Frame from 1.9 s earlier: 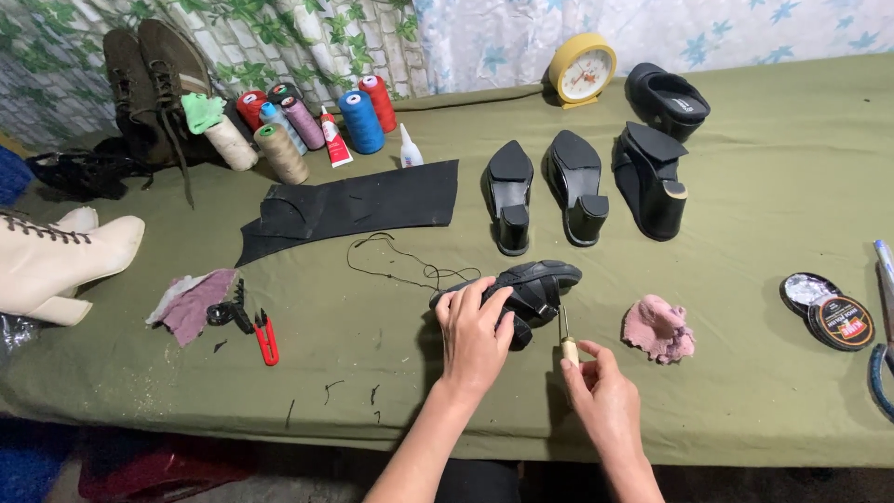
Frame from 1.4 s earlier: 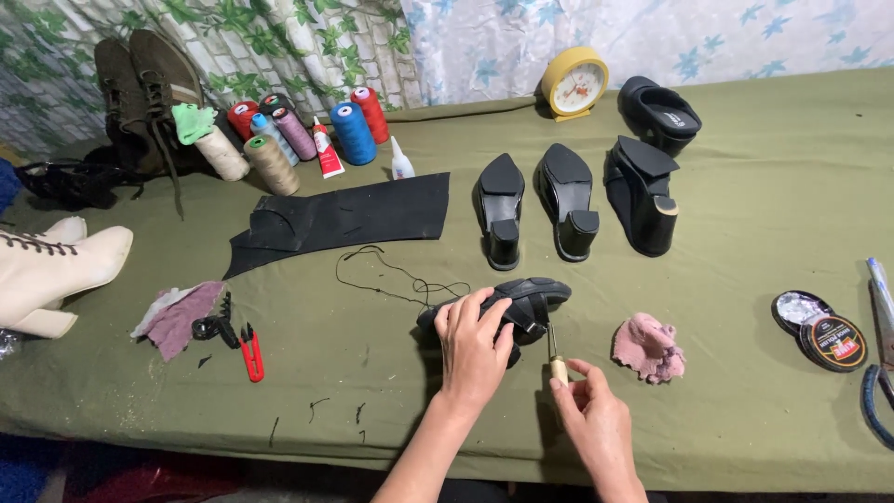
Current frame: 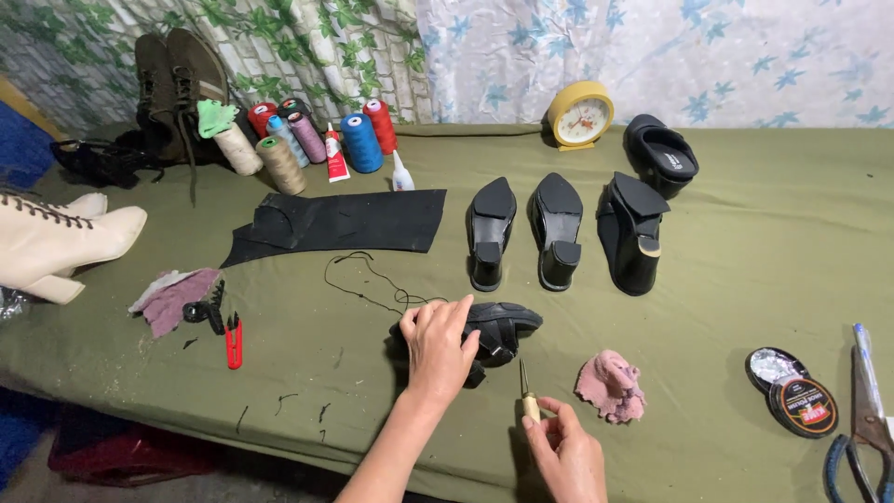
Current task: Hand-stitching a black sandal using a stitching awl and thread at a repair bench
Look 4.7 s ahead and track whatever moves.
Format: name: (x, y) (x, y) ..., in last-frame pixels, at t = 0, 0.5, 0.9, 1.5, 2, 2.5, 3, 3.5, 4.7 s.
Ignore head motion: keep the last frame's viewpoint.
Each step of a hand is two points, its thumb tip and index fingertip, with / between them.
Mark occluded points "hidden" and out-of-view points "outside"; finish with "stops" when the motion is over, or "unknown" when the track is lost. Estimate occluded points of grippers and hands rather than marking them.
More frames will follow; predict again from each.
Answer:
left hand: (474, 332)/(470, 299) (475, 333)/(470, 305) (472, 342)/(468, 311) (472, 347)/(469, 312) (471, 347)/(468, 314) (471, 346)/(468, 313) (470, 347)/(467, 314) (470, 347)/(467, 314) (458, 347)/(456, 316)
right hand: (530, 421)/(537, 409) (542, 421)/(550, 411) (527, 422)/(537, 413) (513, 424)/(525, 416) stops

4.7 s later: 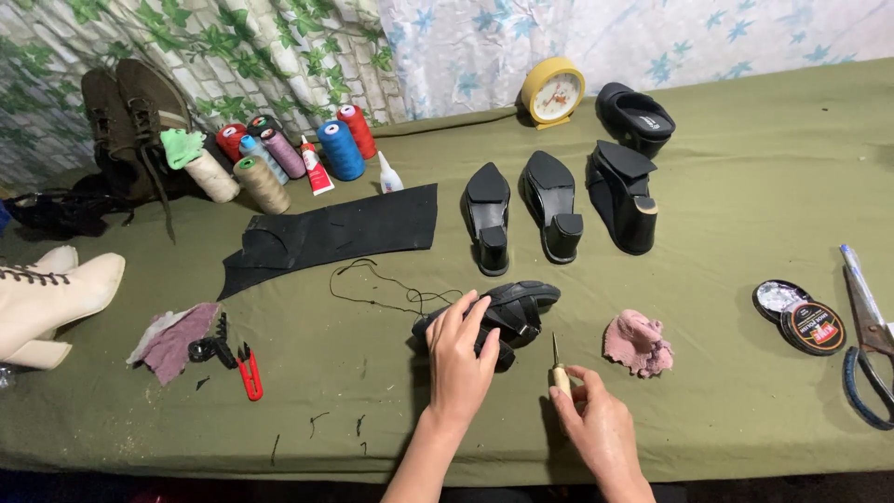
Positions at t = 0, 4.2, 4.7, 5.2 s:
black strappy sandal: (500, 313) (481, 322) stops
wooden-handled stitching awl: (560, 374) (563, 369) (563, 363) (564, 356)
right hand: (556, 391)/(566, 374) (559, 387)/(569, 373) (557, 382)/(571, 364) (559, 374)/(573, 355)

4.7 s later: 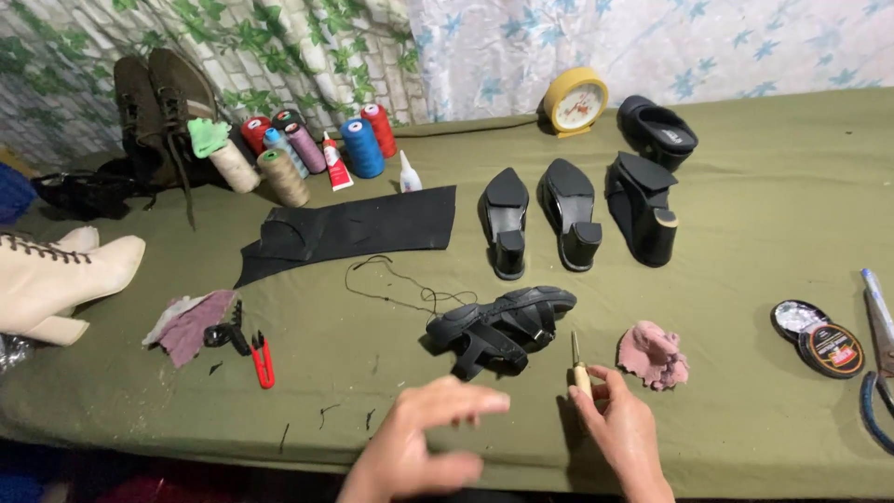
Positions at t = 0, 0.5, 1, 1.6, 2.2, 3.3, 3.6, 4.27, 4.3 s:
wooden-handled stitching awl: (580, 372) (581, 365) (578, 356) (577, 358) (573, 358) (572, 321) (572, 321) (573, 359) (573, 359)
left hand: (481, 466)/(505, 407) (481, 343)/(482, 320) (485, 329)/(486, 310) (481, 329)/(482, 310) (496, 315)/(498, 296) (503, 324)/(492, 298) (485, 296)/(496, 277) (498, 293)/(502, 294) (498, 294)/(501, 294)
right hand: (574, 390)/(587, 373) (575, 382)/(590, 364) (571, 372)/(588, 355) (564, 373)/(586, 357) (558, 380)/(580, 357) (521, 342)/(538, 323) (530, 349)/(545, 330) (567, 381)/(590, 362) (566, 382)/(590, 362)

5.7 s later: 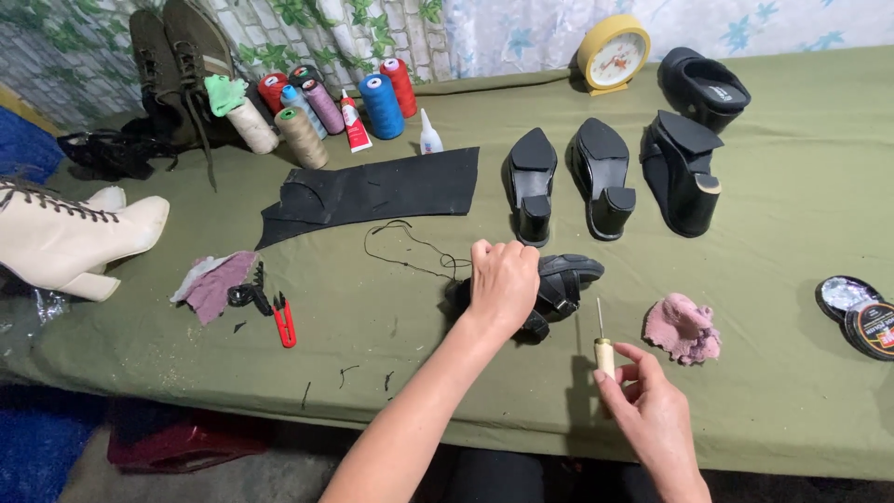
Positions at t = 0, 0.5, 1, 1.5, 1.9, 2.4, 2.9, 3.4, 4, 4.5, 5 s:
black strappy sandal: (545, 288) (540, 292) (531, 297) (531, 294) (534, 292) (536, 293) (536, 292) (537, 291) (539, 293) (524, 287) (519, 294)
wooden-handled stitching awl: (603, 351) (585, 357) (568, 341) (603, 318) (605, 274) (577, 260) (577, 259) (576, 259) (577, 260) (580, 262) (564, 296)
long black thread: (412, 250) (412, 250) (412, 250) (410, 251) (411, 251) (413, 249) (413, 249) (414, 248) (414, 251) (428, 254) (435, 261)
left hand: (511, 263)/(522, 281) (522, 256)/(524, 273) (530, 273)/(529, 263) (521, 270)/(531, 271) (533, 266)/(536, 261) (532, 261)/(536, 256) (531, 256)/(534, 252) (530, 253)/(532, 249) (535, 265)/(539, 260) (533, 340)/(538, 319) (557, 392)/(567, 390)
right hand: (601, 375)/(613, 348) (584, 381)/(592, 355) (571, 368)/(575, 349) (610, 336)/(605, 315) (579, 278)/(589, 275) (555, 273)/(574, 250) (554, 273)/(572, 250) (554, 271)/(572, 248) (554, 273)/(573, 250) (558, 274)/(581, 249) (540, 311)/(576, 329)

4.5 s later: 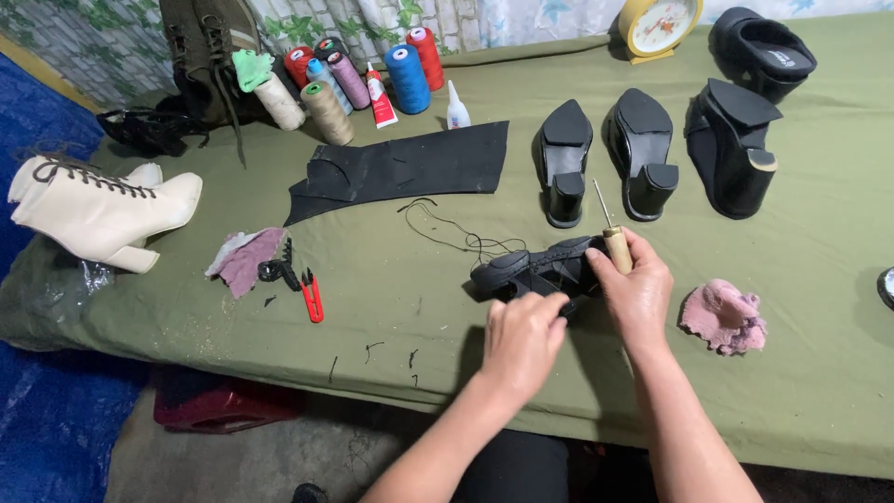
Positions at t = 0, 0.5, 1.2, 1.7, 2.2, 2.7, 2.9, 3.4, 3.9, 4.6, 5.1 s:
black strappy sandal: (553, 268) (548, 276) (548, 276) (549, 276) (549, 276) (553, 278) (554, 282) (546, 297) (550, 287) (481, 256) (189, 143)
wooden-handled stitching awl: (615, 243) (579, 279) (648, 287) (634, 273) (589, 291) (583, 270) stops
pink cloth rag: (724, 316) (724, 316) (724, 316) (724, 316) (724, 316) (708, 305) (702, 303) (601, 257) (652, 260) (639, 291) (635, 293)
long black thread: (454, 232) (461, 240) (451, 251) (444, 255) stops
left hand: (561, 323)/(568, 302) (586, 377)/(596, 376) (398, 255)/(395, 215) (499, 300)/(485, 247) (493, 297)/(490, 253) (496, 293)/(494, 258) (498, 302)/(492, 266) (511, 315)/(500, 281) (502, 319)/(486, 277) (438, 299)/(435, 280) (183, 227)/(164, 219)
right hand: (590, 255)/(615, 230) (570, 294)/(608, 314) (658, 297)/(660, 290) (647, 304)/(664, 264) (622, 313)/(643, 281) (707, 310)/(762, 288) (700, 317)/(719, 293) (604, 274)/(617, 240) (654, 277)/(673, 261) (635, 295)/(647, 287) (632, 294)/(643, 287)

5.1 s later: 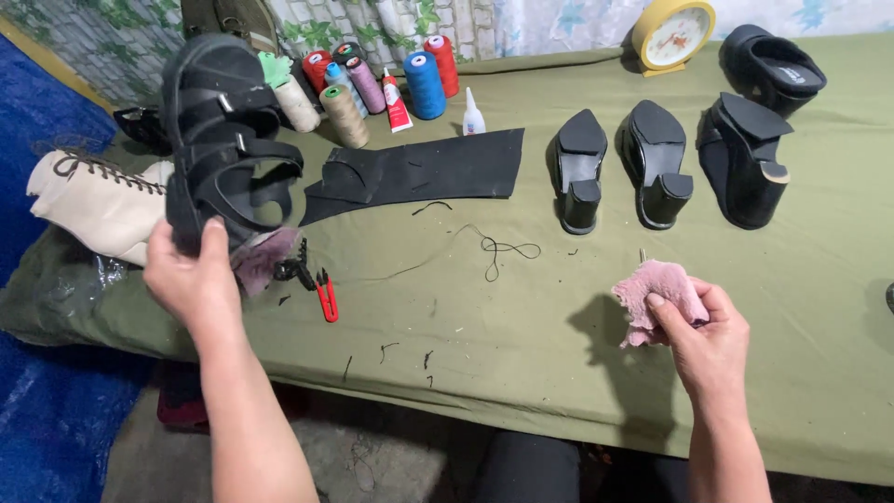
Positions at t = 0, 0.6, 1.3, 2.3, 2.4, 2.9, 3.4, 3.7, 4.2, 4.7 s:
black strappy sandal: (226, 140) (488, 278) (466, 248) (471, 242) (472, 242) (468, 242) (471, 243) (487, 259) (521, 285) (527, 299)
pink cloth rag: (657, 298) (672, 302) (663, 299) (658, 320) (657, 321) (676, 322) (707, 323) (700, 320) (671, 287) (618, 268)
left hand: (214, 222)/(195, 214) (445, 298)/(428, 271) (432, 276)/(412, 251) (441, 274)/(412, 237) (440, 275)/(413, 236) (425, 269)/(415, 238) (433, 271)/(419, 241) (444, 284)/(433, 250) (473, 309)/(470, 270) (482, 317)/(478, 277)
right hand: (653, 298)/(663, 292) (667, 303)/(681, 294) (658, 300)/(670, 294) (654, 321)/(666, 312) (654, 322)/(665, 313) (671, 320)/(682, 314) (703, 320)/(717, 317) (695, 319)/(709, 316) (673, 292)/(702, 272) (622, 286)/(634, 268)

